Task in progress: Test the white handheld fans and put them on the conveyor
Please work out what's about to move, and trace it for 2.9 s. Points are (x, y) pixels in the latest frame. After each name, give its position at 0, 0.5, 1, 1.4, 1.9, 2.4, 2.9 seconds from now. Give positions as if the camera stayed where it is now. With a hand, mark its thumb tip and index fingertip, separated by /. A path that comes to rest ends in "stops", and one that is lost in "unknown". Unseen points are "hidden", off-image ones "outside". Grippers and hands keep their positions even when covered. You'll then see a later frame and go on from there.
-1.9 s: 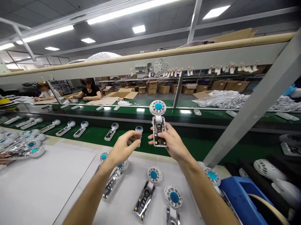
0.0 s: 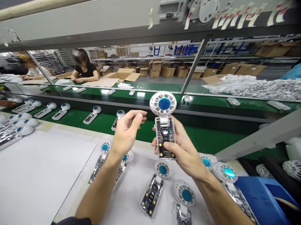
white handheld fan: (165, 125) (174, 120) (179, 118) (159, 127) hidden hidden hidden
white handheld fan: (124, 164) (124, 164) (122, 161) (125, 155) (140, 136) (138, 149) (129, 143)
left hand: (142, 113)/(147, 115) (121, 110)/(125, 109) (124, 173)/(120, 165) (135, 157)/(131, 153) (163, 126)/(143, 125) (194, 172)/(167, 142) unknown

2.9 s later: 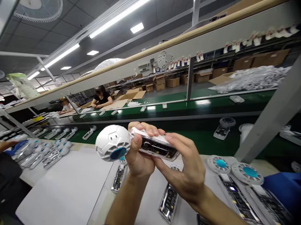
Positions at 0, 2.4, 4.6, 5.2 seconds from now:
white handheld fan: (136, 144) (166, 158) (138, 137) (139, 131)
white handheld fan: (245, 133) (245, 133) (159, 132) (166, 124)
left hand: (139, 132)/(141, 131) (176, 145)/(159, 134) (123, 128)/(139, 132) (141, 135)/(137, 126)
right hand: (156, 152)/(165, 138) (177, 129)/(163, 140) (157, 129)/(157, 131) (165, 131)/(164, 122)

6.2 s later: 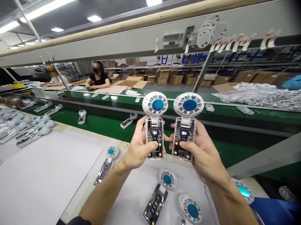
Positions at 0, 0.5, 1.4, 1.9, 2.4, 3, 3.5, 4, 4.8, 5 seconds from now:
white handheld fan: (155, 125) (152, 126) (152, 129) (94, 151) (138, 124) (113, 119) stops
white handheld fan: (186, 126) (186, 127) (190, 127) (195, 126) (199, 126) (158, 127) stops
white handheld fan: (128, 121) (128, 121) (128, 121) (128, 121) (128, 121) (128, 121) (96, 108) (91, 108) (141, 111) (158, 118)
white handheld fan: (164, 131) (164, 131) (164, 131) (164, 131) (164, 131) (164, 131) (110, 119) (107, 122) (183, 119) (192, 122)
left hand: (163, 142)/(153, 119) (158, 140)/(161, 122) (162, 143)/(160, 123) (136, 132)/(129, 136) (149, 117)/(146, 119) (118, 117)/(115, 114) (103, 113)/(102, 112) (100, 110)/(102, 112) (149, 129)/(142, 108) (159, 135)/(150, 112)

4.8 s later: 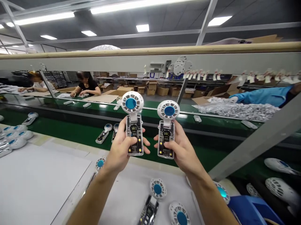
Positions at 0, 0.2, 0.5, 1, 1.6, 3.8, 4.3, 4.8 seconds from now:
white handheld fan: (134, 123) (153, 127) (154, 127) (151, 126) (153, 129) (119, 136) stops
white handheld fan: (167, 129) (175, 131) (173, 132) (171, 132) (173, 132) (147, 144) stops
white handheld fan: (115, 130) (115, 130) (115, 130) (115, 130) (115, 130) hidden (76, 123) (116, 115)
left hand: (140, 138)/(134, 118) (149, 143)/(140, 123) (153, 144)/(144, 121) (154, 145)/(143, 121) (155, 143)/(147, 123) unknown
right hand: (164, 142)/(168, 118) (169, 144)/(173, 120) (168, 144)/(172, 122) (168, 146)/(169, 123) (168, 143)/(171, 122) (175, 138)/(178, 137) unknown

